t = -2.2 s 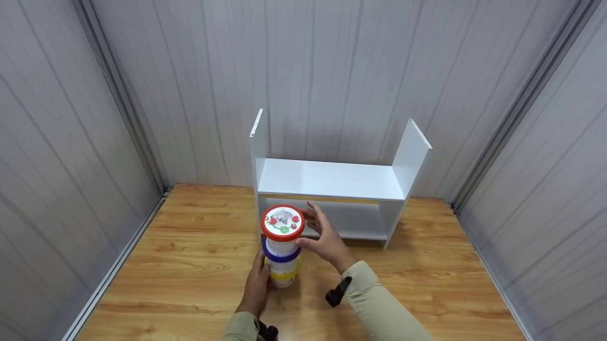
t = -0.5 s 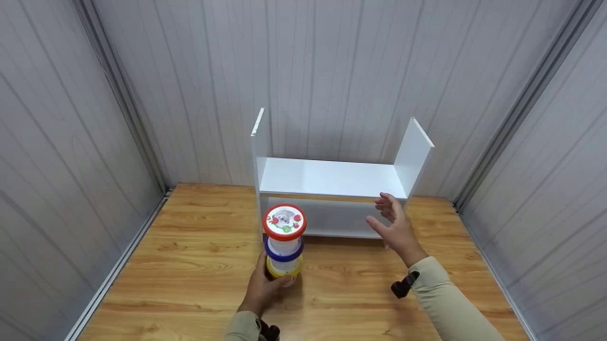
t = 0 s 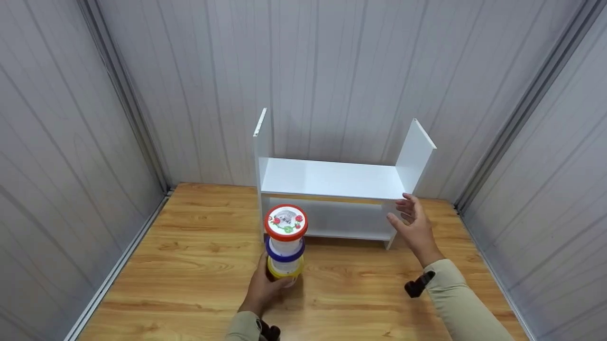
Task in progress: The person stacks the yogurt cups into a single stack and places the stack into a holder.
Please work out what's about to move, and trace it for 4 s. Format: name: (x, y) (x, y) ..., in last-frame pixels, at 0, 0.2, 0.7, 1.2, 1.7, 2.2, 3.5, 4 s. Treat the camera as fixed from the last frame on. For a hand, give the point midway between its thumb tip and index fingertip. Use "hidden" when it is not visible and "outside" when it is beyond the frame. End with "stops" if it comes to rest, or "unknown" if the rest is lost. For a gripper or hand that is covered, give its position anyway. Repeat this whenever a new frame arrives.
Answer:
right hand: (392, 203) (398, 202) (406, 198) (407, 195) (404, 192) stops

